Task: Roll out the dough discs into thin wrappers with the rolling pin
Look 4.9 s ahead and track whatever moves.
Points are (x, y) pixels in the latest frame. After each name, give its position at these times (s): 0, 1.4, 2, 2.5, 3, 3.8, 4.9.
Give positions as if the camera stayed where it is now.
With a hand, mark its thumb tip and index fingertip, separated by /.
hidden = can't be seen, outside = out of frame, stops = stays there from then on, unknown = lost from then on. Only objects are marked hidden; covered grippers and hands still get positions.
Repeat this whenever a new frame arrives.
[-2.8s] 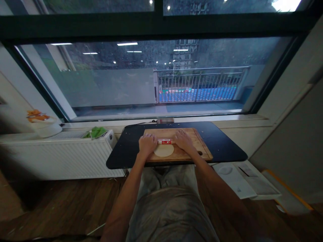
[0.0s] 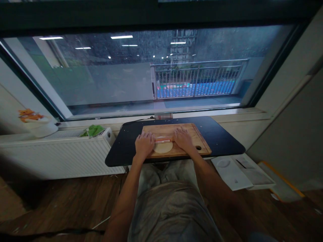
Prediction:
right hand: (175, 133)/(174, 132) (176, 135)/(175, 135) (175, 132)/(174, 131) (175, 132)/(173, 132) (180, 139)/(178, 137) (176, 133)/(176, 134) (178, 137)/(176, 138)

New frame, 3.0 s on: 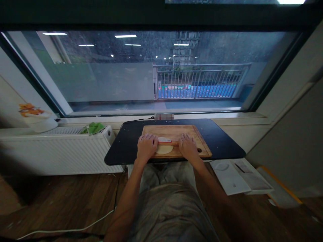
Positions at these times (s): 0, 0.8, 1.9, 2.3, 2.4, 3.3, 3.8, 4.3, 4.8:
left hand: (156, 138)/(156, 140) (156, 138)/(156, 139) (156, 132)/(155, 132) (153, 139)/(152, 141) (153, 140)/(152, 141) (151, 138)/(152, 141) (152, 135)/(152, 137) (152, 134)/(152, 137) (152, 137)/(151, 140)
right hand: (180, 140)/(179, 138) (177, 134)/(177, 135) (179, 138)/(177, 139) (178, 137)/(176, 137) (178, 137)/(176, 137) (179, 136)/(175, 138) (178, 136)/(176, 139) (178, 134)/(176, 137) (179, 138)/(177, 139)

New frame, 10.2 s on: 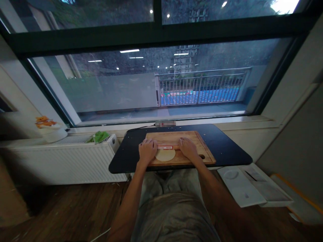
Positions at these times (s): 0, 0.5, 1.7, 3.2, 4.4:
wooden rolling pin with red label: (168, 147) (168, 150) (167, 148) (168, 151) (171, 158)
left hand: (155, 142)/(155, 145) (154, 146)/(155, 145) (155, 143)/(155, 144) (156, 153)/(156, 147) (155, 158)/(158, 152)
right hand: (181, 142)/(179, 143) (181, 144)/(179, 146) (180, 142)/(179, 142) (183, 147)/(181, 145) (189, 163)/(186, 153)

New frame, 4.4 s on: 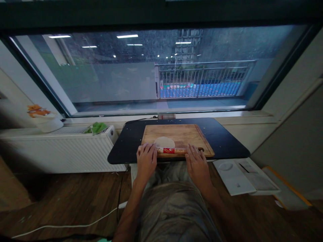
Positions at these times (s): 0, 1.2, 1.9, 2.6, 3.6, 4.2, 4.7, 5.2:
left hand: (154, 150)/(157, 145) (156, 149)/(158, 144) (156, 149)/(156, 143) (155, 150)/(155, 144) (156, 153)/(156, 146) (157, 155)/(156, 148) (157, 157)/(156, 150) (157, 158)/(156, 150)
right hand: (188, 156)/(185, 145) (186, 148)/(183, 144) (184, 142)/(181, 139) (184, 145)/(181, 141) (182, 145)/(178, 146) (182, 146)/(178, 146) (183, 149)/(179, 146) (183, 150)/(179, 147)

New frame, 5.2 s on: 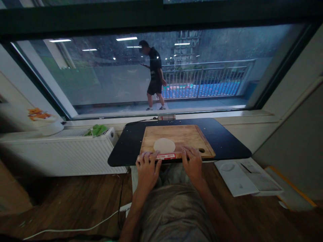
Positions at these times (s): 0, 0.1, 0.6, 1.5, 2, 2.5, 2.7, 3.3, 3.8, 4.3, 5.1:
wooden rolling pin with red label: (168, 156) (168, 157) (167, 156) (165, 158) (165, 142) (167, 130) (167, 130) (166, 132) (167, 134) (169, 128) (169, 128)
flat round dough disc: (164, 146) (164, 146) (164, 146) (164, 146) (164, 146) (164, 146) (164, 146) (164, 146) (164, 146) (170, 146) (171, 141)
left hand: (158, 160)/(157, 151) (158, 161)/(157, 152) (156, 157)/(155, 150) (156, 159)/(156, 153) (156, 145)/(154, 140) (160, 130)/(158, 130) (160, 130)/(158, 128) (160, 132)/(156, 130) (162, 135)/(158, 131) (172, 154)/(173, 140) (176, 142)/(165, 136)
right hand: (184, 151)/(179, 148) (184, 152)/(179, 150) (181, 148)/(178, 147) (175, 158)/(172, 152) (176, 143)/(172, 138) (173, 128)/(172, 128) (172, 129)/(171, 128) (173, 130)/(170, 130) (174, 133)/(171, 131) (175, 131)/(174, 127) (175, 131)/(174, 127)

